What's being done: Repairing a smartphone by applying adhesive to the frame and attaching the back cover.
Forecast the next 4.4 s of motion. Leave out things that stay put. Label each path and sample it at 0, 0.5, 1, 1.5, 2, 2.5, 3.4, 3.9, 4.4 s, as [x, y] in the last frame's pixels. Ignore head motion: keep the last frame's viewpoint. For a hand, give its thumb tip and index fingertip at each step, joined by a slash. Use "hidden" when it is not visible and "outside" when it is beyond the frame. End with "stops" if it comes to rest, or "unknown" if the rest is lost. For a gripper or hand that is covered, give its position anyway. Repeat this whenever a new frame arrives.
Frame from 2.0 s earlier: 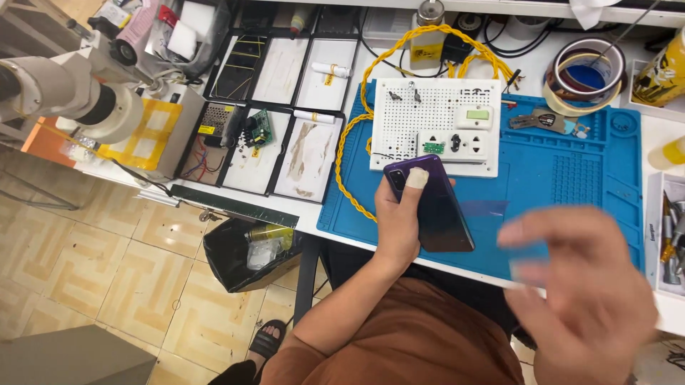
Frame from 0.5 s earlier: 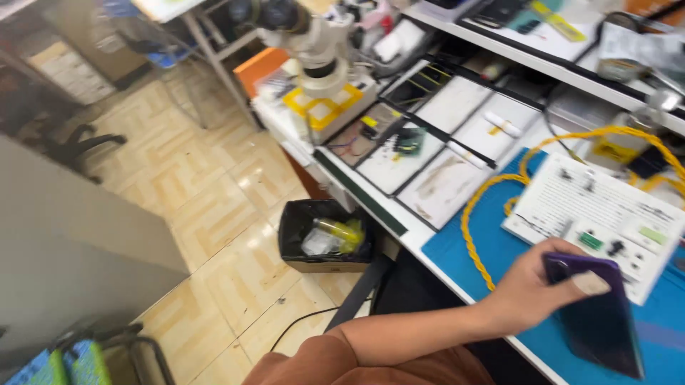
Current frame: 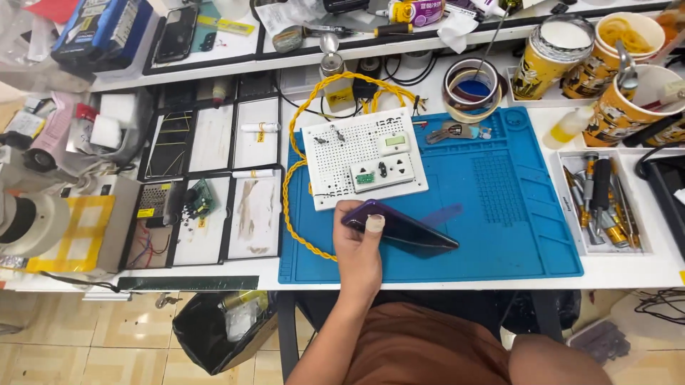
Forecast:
purple smartphone: [400, 228] [393, 231] [393, 232] [402, 239] [402, 235] [419, 220] [391, 230] [403, 231] [409, 231]
thin translucent plastic pry sheet: [442, 215] [431, 215] [428, 218] [439, 230] [439, 228] [455, 217] [403, 218] [421, 220] [427, 215]
left hand: [380, 215]/[366, 214] [364, 219]/[354, 216] [372, 222]/[353, 217] [387, 233]/[357, 222] [387, 238]/[352, 207] [327, 280]/[326, 271] [363, 280]/[345, 264] [403, 249]/[391, 230] [398, 243]/[396, 226]

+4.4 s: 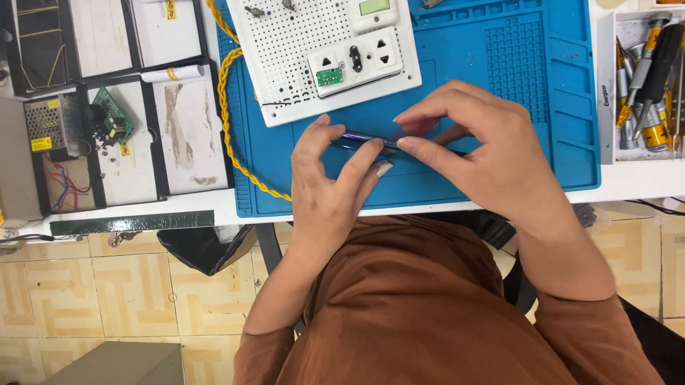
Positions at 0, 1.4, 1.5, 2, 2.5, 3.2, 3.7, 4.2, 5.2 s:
purple smartphone: [392, 147] [385, 145] [389, 141] [384, 142] [383, 142] [382, 142] [378, 142] [391, 147] [399, 152]
thin translucent plastic pry sheet: [417, 126] [410, 127] [418, 124] hidden hidden hidden [408, 126] [386, 123] [391, 127]
left hand: [378, 158]/[374, 140] [402, 162]/[372, 138] [405, 164]/[374, 139] [411, 155]/[371, 144] [401, 151]/[366, 142] [400, 149]/[367, 142] [405, 152]/[363, 140] [410, 160]/[361, 142] [418, 164]/[367, 144]
right hand: [401, 143]/[397, 123] [392, 134]/[395, 135] [392, 133]/[396, 134] [397, 135]/[400, 141] [395, 136]/[402, 138] [394, 134]/[400, 139] [392, 143]/[388, 106] outside outside

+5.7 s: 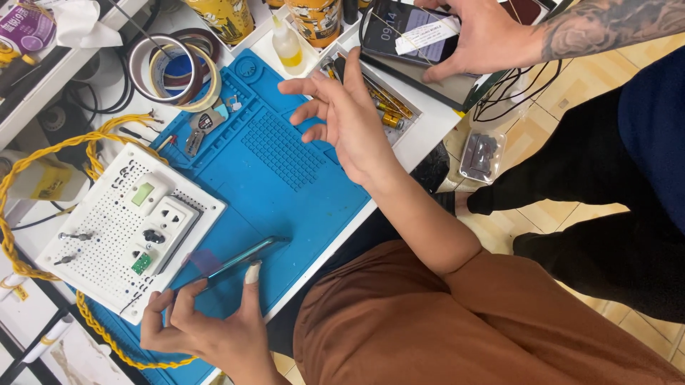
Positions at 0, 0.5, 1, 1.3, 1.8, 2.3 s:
purple smartphone: [228, 267] [226, 267] [227, 267] [229, 268] [228, 264] [210, 270]
thin translucent plastic pry sheet: [205, 261] [204, 260] [205, 260] [207, 261] [217, 250] [206, 250]
right hand: [320, 77]/[357, 47] [319, 80]/[363, 44] [309, 78]/[377, 32] [300, 93]/[354, 31] [231, 266]/[208, 242] [200, 265]/[203, 264]

